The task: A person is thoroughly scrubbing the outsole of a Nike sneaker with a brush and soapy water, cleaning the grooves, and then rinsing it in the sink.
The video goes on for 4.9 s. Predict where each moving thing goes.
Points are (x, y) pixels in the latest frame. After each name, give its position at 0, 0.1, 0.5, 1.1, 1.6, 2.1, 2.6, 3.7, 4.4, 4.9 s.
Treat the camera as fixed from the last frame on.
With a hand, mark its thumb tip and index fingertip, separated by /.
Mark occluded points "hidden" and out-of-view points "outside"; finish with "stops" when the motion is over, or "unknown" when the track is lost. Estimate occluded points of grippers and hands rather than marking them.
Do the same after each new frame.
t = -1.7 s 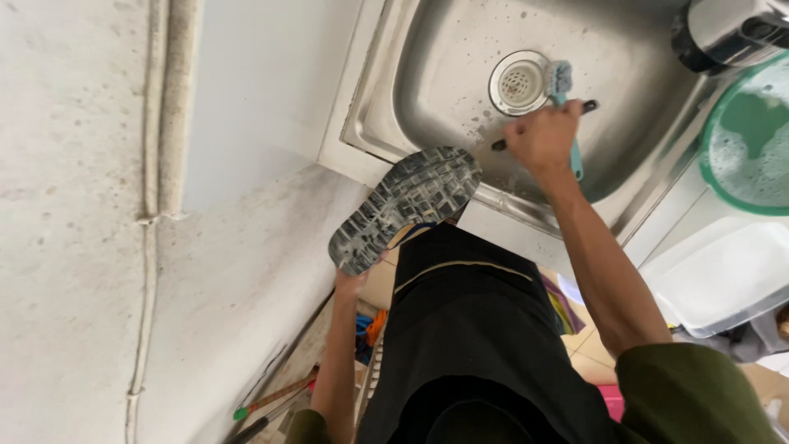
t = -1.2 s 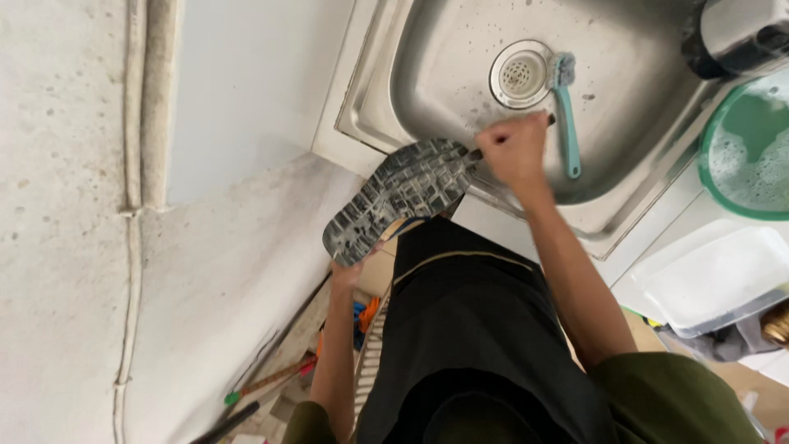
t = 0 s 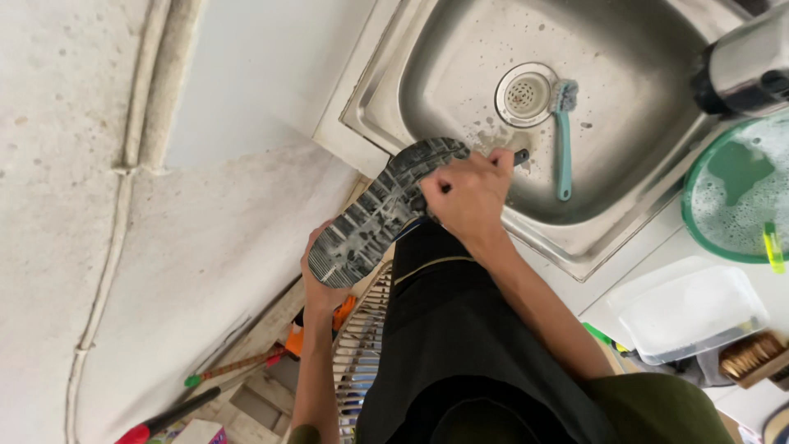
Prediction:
tan Nike sneaker with black sole: (383, 212) (383, 215) (388, 217) (392, 217) (390, 224) (389, 221) (397, 219) (390, 200) (377, 198) (377, 198)
thin black scrub brush: (471, 178) (470, 184) (477, 179) (513, 150) (478, 195) (486, 187) (526, 159) (510, 148) (473, 146) (475, 132)
left hand: (369, 273)/(340, 233) (372, 278)/(338, 230) (376, 277)/(351, 228) (373, 279)/(341, 237) (371, 273)/(346, 229) (370, 281)/(348, 234) (373, 283)/(352, 235) (363, 244)/(342, 228) (369, 242)/(361, 238) (374, 241)/(367, 231)
right hand: (442, 178)/(447, 207) (446, 177)/(451, 199) (458, 169)/(463, 190) (499, 151)/(495, 173) (452, 186)/(457, 207) (456, 184)/(462, 205) (502, 159)/(503, 178) (490, 139)/(492, 161) (453, 136)/(463, 161) (453, 119)/(460, 146)

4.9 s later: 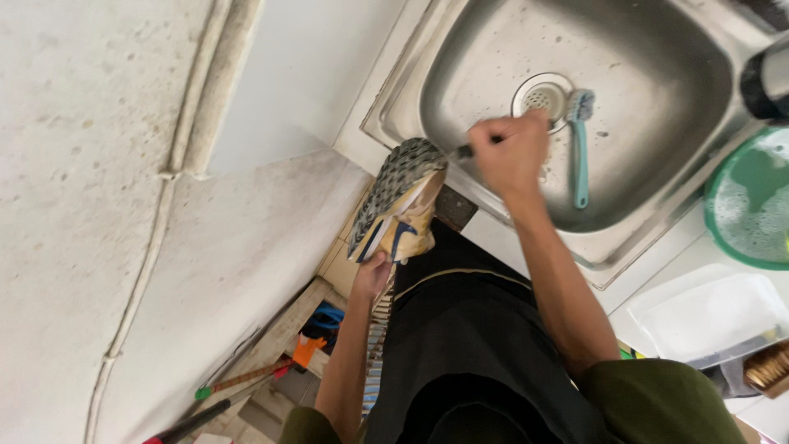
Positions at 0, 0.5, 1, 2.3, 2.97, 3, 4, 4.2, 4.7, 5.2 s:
tan Nike sneaker with black sole: (398, 203) (406, 197) (430, 208) (466, 192) (458, 209) (459, 208) (459, 220) (457, 221) (462, 224) (457, 229)
thin black scrub brush: (502, 138) (521, 118) (548, 156) (550, 197) (551, 202) (549, 207) (535, 237) (530, 223) (527, 213) (526, 210)
left hand: (394, 247)/(388, 236) (387, 252)/(370, 217) (390, 248)/(409, 181) (440, 250)/(466, 157) (438, 276)/(430, 195) (438, 276)/(429, 198) (446, 279)/(439, 218) (447, 276)/(438, 218) (449, 285)/(441, 229) (419, 288)/(432, 237)
right hand: (480, 126)/(487, 153) (491, 123)/(502, 147) (524, 151)/(531, 177) (524, 188)/(521, 224) (532, 194)/(525, 216) (521, 205)/(516, 229) (505, 217)/(505, 247) (503, 214)/(496, 249) (502, 210)/(500, 240) (507, 190)/(504, 213)

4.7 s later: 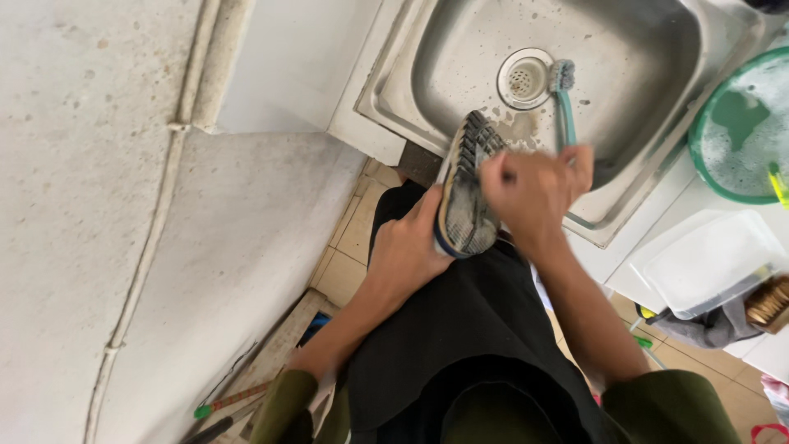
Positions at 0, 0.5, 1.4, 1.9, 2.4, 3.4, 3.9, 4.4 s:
tan Nike sneaker with black sole: (470, 185) (464, 192) (434, 174) (407, 159) (411, 153) (526, 103) (522, 56) (520, 53)
thin black scrub brush: (530, 171) (525, 175) (542, 137) (533, 143) (556, 116) stops
left hand: (462, 249)/(449, 193) (431, 257)/(440, 201) (391, 236)/(387, 180) (378, 205)/(372, 176) (374, 201)/(367, 164) (502, 136)/(560, 75) (513, 76)/(550, 25) (518, 84)/(559, 23)
right hand: (506, 169)/(507, 200) (506, 155)/(505, 179) (522, 123)/(528, 139) (518, 130)/(511, 151) (536, 94)/(542, 125) outside (592, 59)/(575, 62) (654, 10)/(609, 21)

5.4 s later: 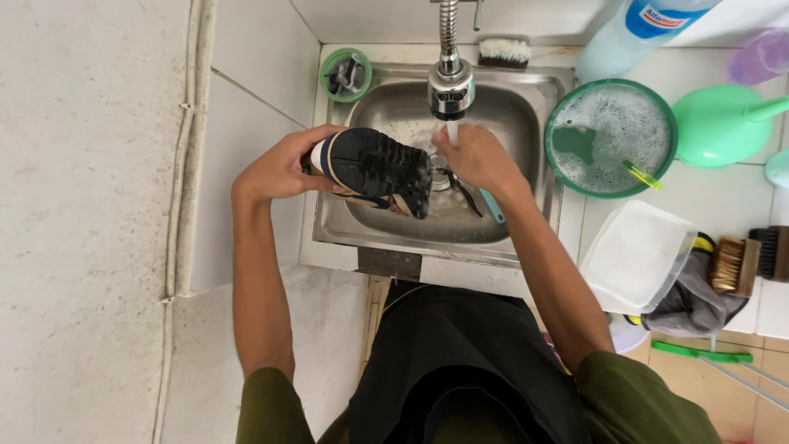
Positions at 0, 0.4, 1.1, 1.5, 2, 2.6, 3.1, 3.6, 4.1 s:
tan Nike sneaker with black sole: (370, 170) (370, 172) (395, 181) (393, 175) (394, 157) (360, 242) (366, 230) (371, 230) (352, 200)
left hand: (344, 201)/(360, 146) (338, 205)/(349, 150) (378, 206)/(391, 160) (384, 204)/(398, 159) (390, 188)/(403, 141) (308, 293)/(288, 242) (306, 299)/(279, 256) (318, 278)/(287, 238) (344, 242)/(310, 204)
right hand: (424, 142)/(424, 162) (431, 145)/(418, 166) (436, 150)/(428, 169) (430, 128)/(413, 142) (433, 130)/(424, 143) (445, 184)/(445, 202) (449, 193)/(427, 191) (449, 199)/(430, 191) (427, 134)/(421, 146)

